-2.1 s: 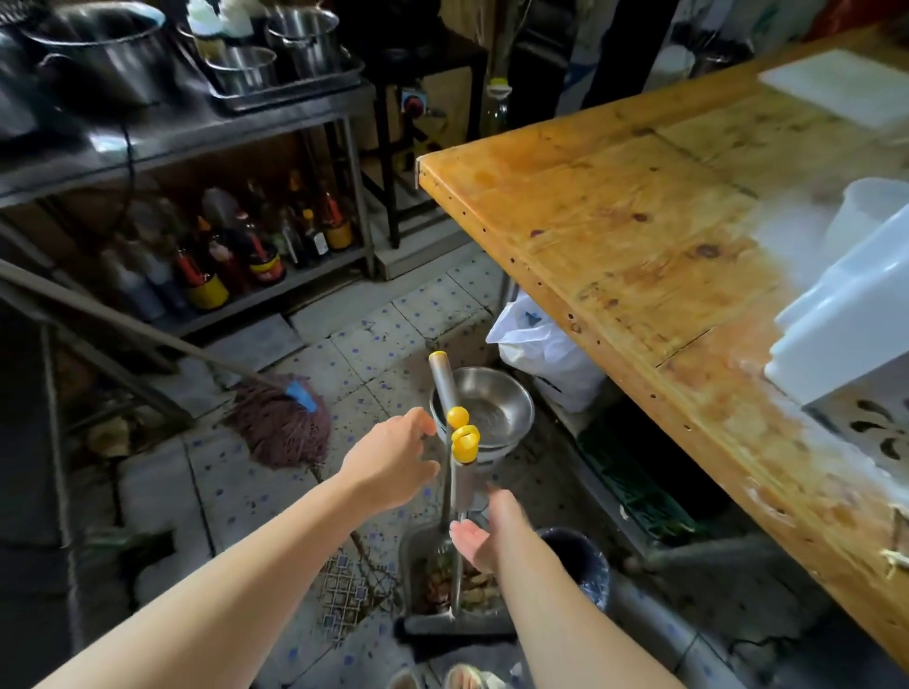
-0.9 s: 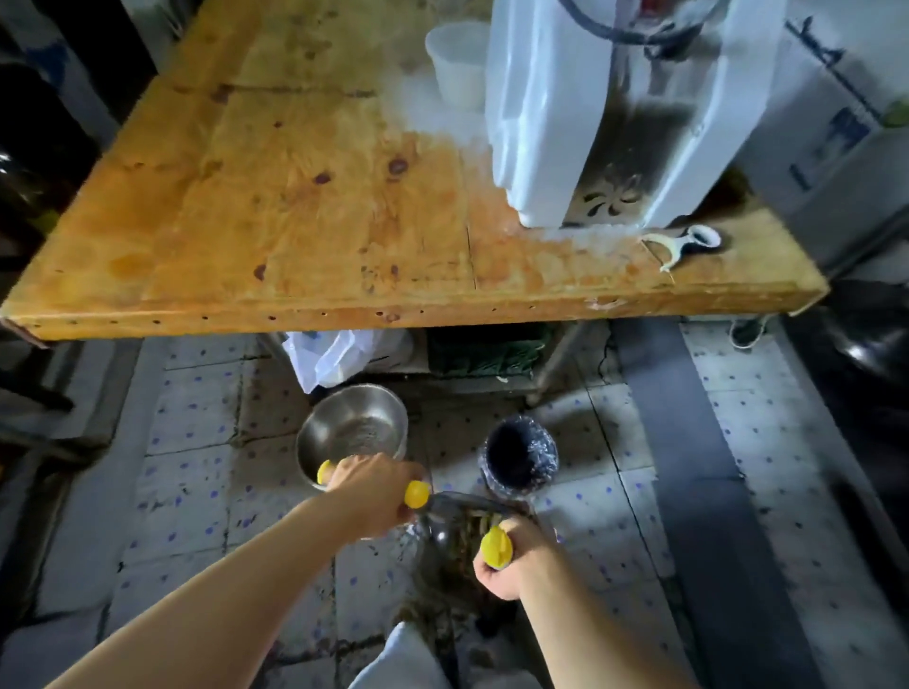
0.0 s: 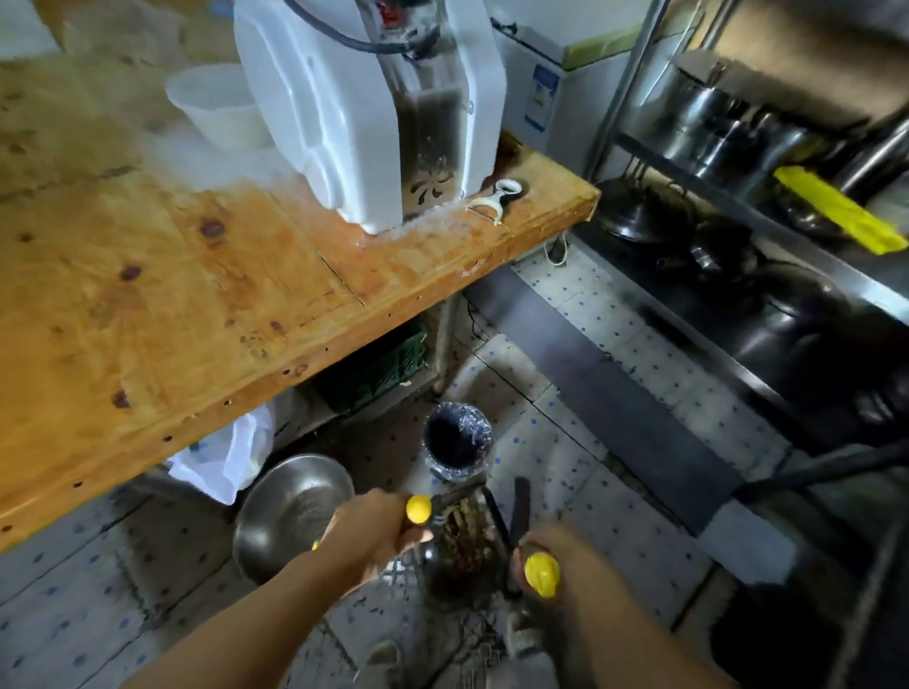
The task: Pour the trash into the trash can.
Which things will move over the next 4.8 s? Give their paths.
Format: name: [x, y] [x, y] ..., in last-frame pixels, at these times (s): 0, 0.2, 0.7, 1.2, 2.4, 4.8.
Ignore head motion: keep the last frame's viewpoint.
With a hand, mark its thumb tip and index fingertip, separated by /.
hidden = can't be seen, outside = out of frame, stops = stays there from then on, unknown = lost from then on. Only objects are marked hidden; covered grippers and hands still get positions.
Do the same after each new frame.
gray long-handled dustpan: [454, 551] [448, 572] [461, 628] [492, 663] [423, 609] [420, 595]
gray broom with yellow handle tip: [520, 537] [518, 559] [573, 588] [623, 633] [561, 569] [521, 536]
pile of food scraps: [462, 533] [453, 555] [466, 602] [513, 641] [444, 570] [439, 543]
left hand: [430, 522]/[411, 519] [434, 525]/[416, 525] [440, 581]/[422, 576] [459, 599]/[418, 611] [325, 567]/[272, 617] [203, 532]/[211, 598]
right hand: [521, 543]/[520, 551] [520, 567]/[514, 576] [559, 617]/[557, 606] [622, 659]/[620, 646] [550, 605]/[553, 606] [515, 590]/[521, 579]

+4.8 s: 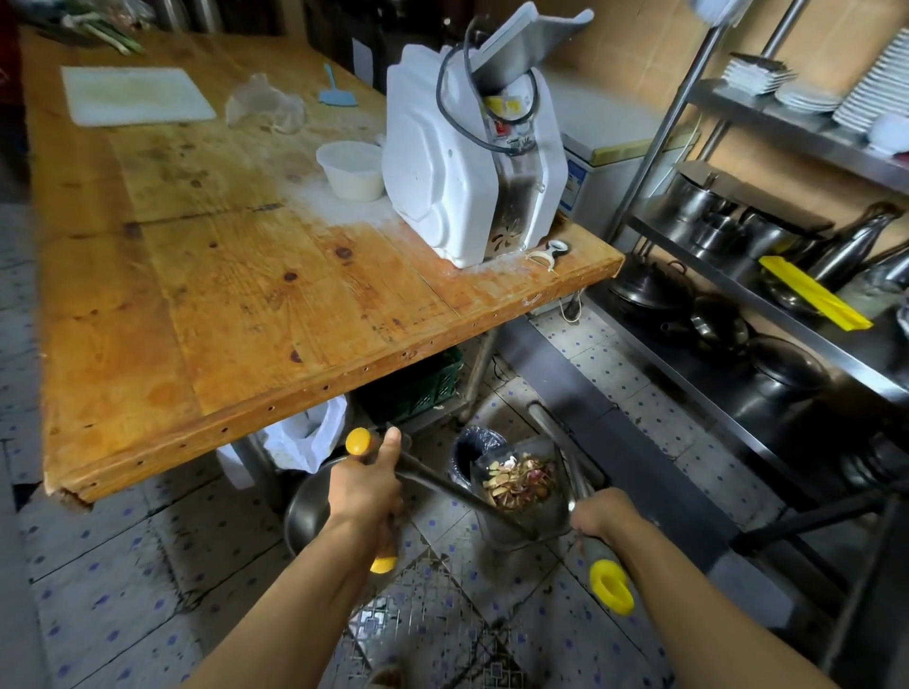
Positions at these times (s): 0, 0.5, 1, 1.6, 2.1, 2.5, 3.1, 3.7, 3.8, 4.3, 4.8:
gray long-handled dustpan: [504, 514] [497, 505] [499, 495] [506, 482] stops
gray broom with yellow handle tip: [577, 480] [567, 473] [562, 462] [558, 454] [563, 455] [561, 459] [560, 460] [561, 458] [558, 459] [549, 462] [548, 464]
pile of food scraps: [517, 480] [507, 470] [504, 464] [505, 451] [506, 449] [502, 450] [488, 453] [487, 456] [485, 461] [477, 465] [482, 470]
left hand: [393, 426]/[394, 469] [372, 419]/[378, 450] [367, 418]/[376, 444] [368, 415]/[381, 440] [367, 418]/[382, 441] [358, 424]/[374, 447] [357, 436]/[372, 460] [345, 439]/[357, 467] [348, 436]/[360, 464] [343, 449]/[355, 479] [341, 465]/[352, 495]
right hand: [574, 516]/[575, 514] [569, 504]/[573, 501] [563, 497]/[569, 495] [564, 489]/[571, 486] [566, 482]/[577, 492] [567, 489]/[583, 487] [566, 488]/[576, 491] [569, 487]/[579, 491] [565, 488]/[575, 494] [558, 492]/[570, 494] [556, 486]/[567, 488]

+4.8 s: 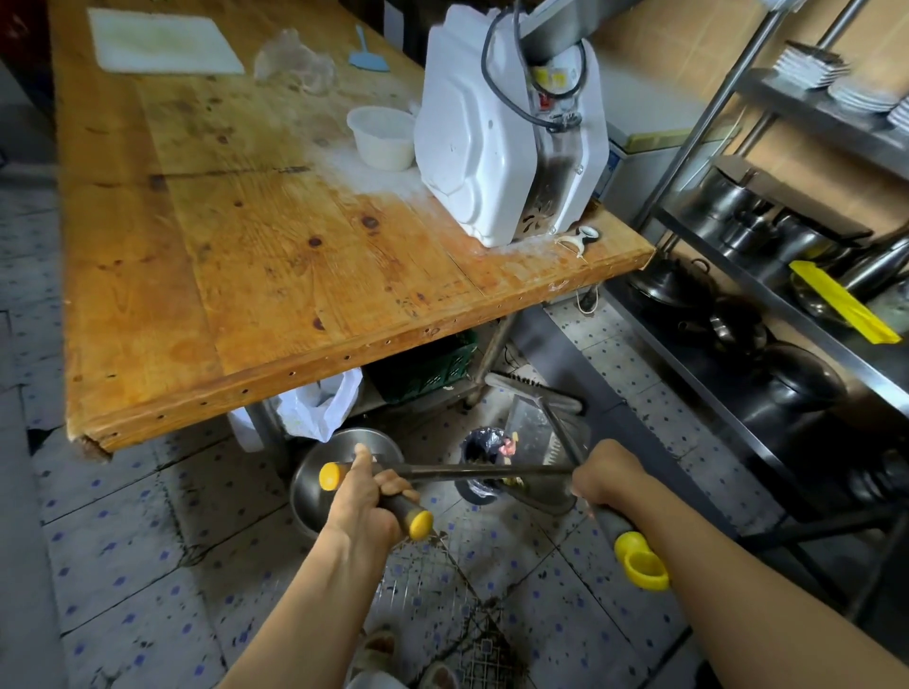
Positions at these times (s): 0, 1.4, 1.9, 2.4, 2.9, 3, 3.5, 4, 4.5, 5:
gray long-handled dustpan: [534, 467] [544, 482] [539, 502] [561, 508] [601, 503] [605, 503] [621, 529] [642, 569] [634, 547] [634, 487]
gray broom with yellow handle tip: [571, 452] [596, 463] [596, 469] [620, 479] [663, 475] [672, 482] [694, 527] [707, 546] [686, 531] [693, 479]
pile of food scraps: [506, 452] hidden hidden hidden hidden hidden hidden [483, 474] stops
left hand: [364, 435]/[374, 466] [384, 454]/[384, 484] [397, 451]/[399, 478] [469, 421]/[463, 446] [578, 404]/[565, 422] [591, 404]/[577, 418] [639, 469]/[623, 473] [670, 525]/[654, 503] [656, 515]/[645, 496] [657, 452]/[648, 435]
right hand: [577, 475]/[589, 478] [607, 485]/[624, 491] [597, 494]/[617, 502] [625, 516]/[648, 520] [669, 506]/[677, 519] [677, 506]/[681, 514] [709, 543]/[708, 543] [721, 549]/[722, 553] [695, 526]/[699, 536] [698, 473]/[703, 478]

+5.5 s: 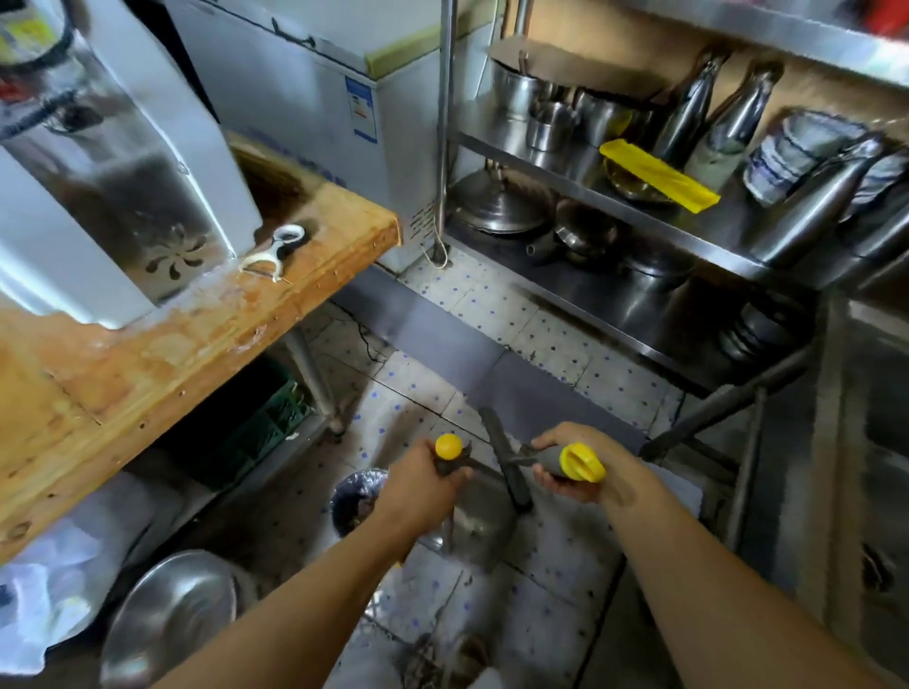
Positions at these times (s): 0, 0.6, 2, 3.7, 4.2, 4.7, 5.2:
gray long-handled dustpan: [477, 519] [459, 385] [481, 319] [502, 298] [506, 297] [509, 298] [522, 304]
gray broom with yellow handle tip: [525, 459] [476, 332] [448, 305] [433, 331] [425, 311] [466, 311] [450, 308]
left hand: [474, 464]/[448, 451] [445, 353]/[419, 355] [467, 313]/[448, 335] [497, 303]/[505, 324] [497, 310]/[506, 325] [496, 312]/[504, 325] [519, 321]/[530, 328]
right hand: [528, 448]/[534, 457] [482, 326]/[489, 323] [446, 298]/[454, 294] [443, 323]/[429, 332] [435, 299]/[425, 307] [470, 297]/[461, 307] [456, 302]/[453, 296]

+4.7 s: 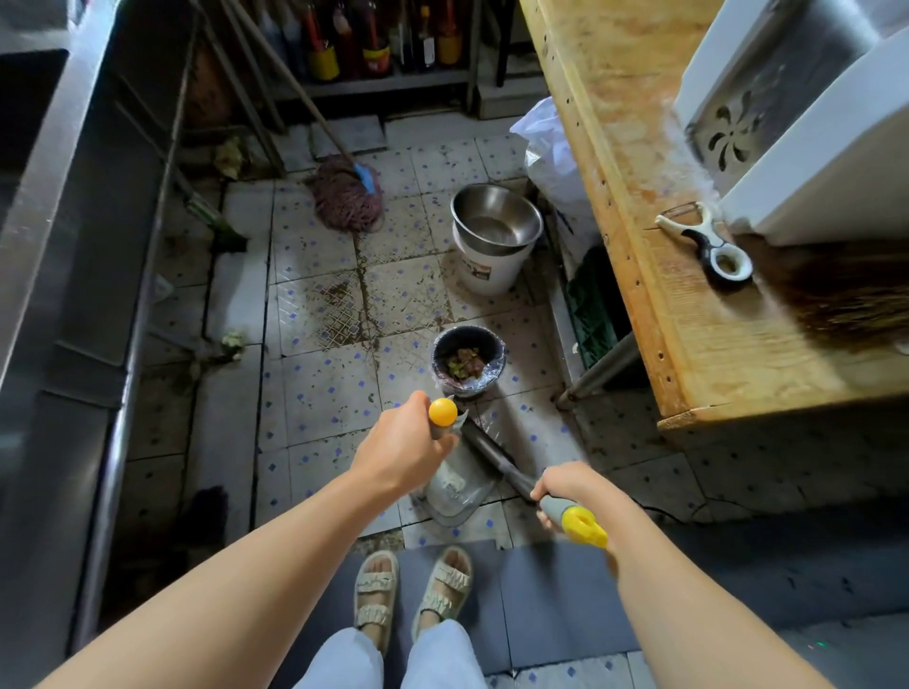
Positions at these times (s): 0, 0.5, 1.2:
gray long-handled dustpan: [460, 476] [436, 478] [369, 510]
gray broom with yellow handle tip: [523, 483] [537, 456] [493, 501]
left hand: [453, 431]/[430, 421] [418, 445]/[396, 439] [348, 453]/[325, 454]
right hand: [533, 498]/[537, 492] [543, 478]/[549, 471] [503, 507]/[509, 502]

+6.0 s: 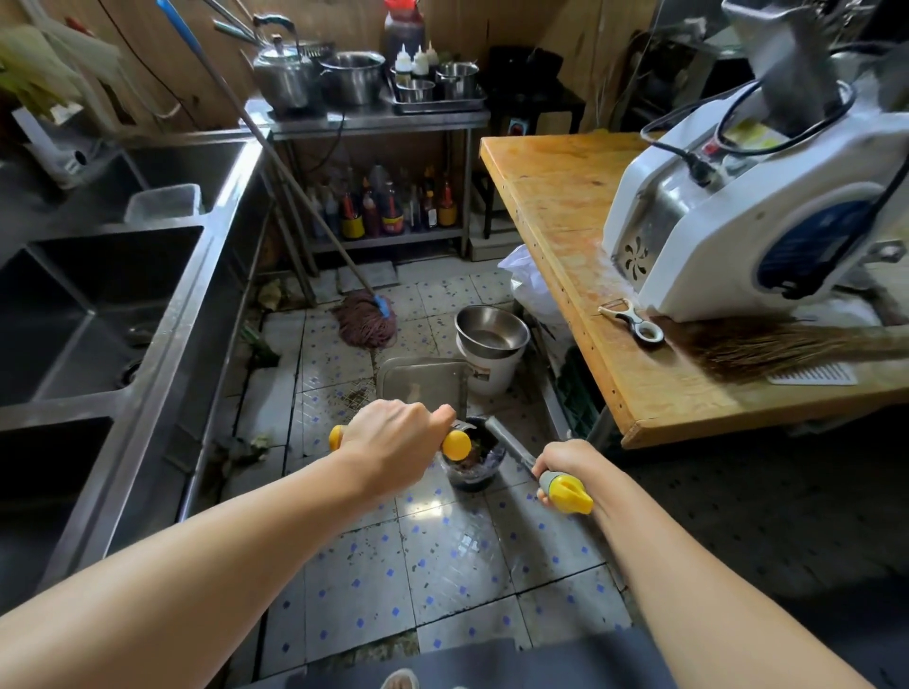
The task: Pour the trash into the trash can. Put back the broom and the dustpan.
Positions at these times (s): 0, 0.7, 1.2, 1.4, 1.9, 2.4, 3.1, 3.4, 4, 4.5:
gray long-handled dustpan: [423, 391] [361, 449] [282, 445] [265, 422] [257, 342] [297, 262] [294, 222] [293, 217] [300, 213] [302, 219]
gray broom with yellow handle tip: [525, 457] [485, 433] [384, 413] [356, 380] [330, 307] [342, 244] [336, 205] stops
left hand: [412, 427]/[432, 412] [362, 356]/[360, 357] [273, 357]/[267, 371] [256, 345]/[248, 348] [256, 285]/[246, 291] [296, 230]/[289, 227] [290, 195]/[282, 192] [291, 196]/[282, 189] [291, 193]/[282, 189] [289, 201]/[280, 199]
right hand: [534, 477]/[538, 475] [492, 361]/[498, 374] [390, 350]/[396, 361] [358, 330]/[363, 343] [335, 264]/[334, 282] [342, 220]/[343, 226] [343, 180]/[337, 187] [350, 188]/[340, 189] [339, 190]/[343, 192] [337, 192]/[342, 194]

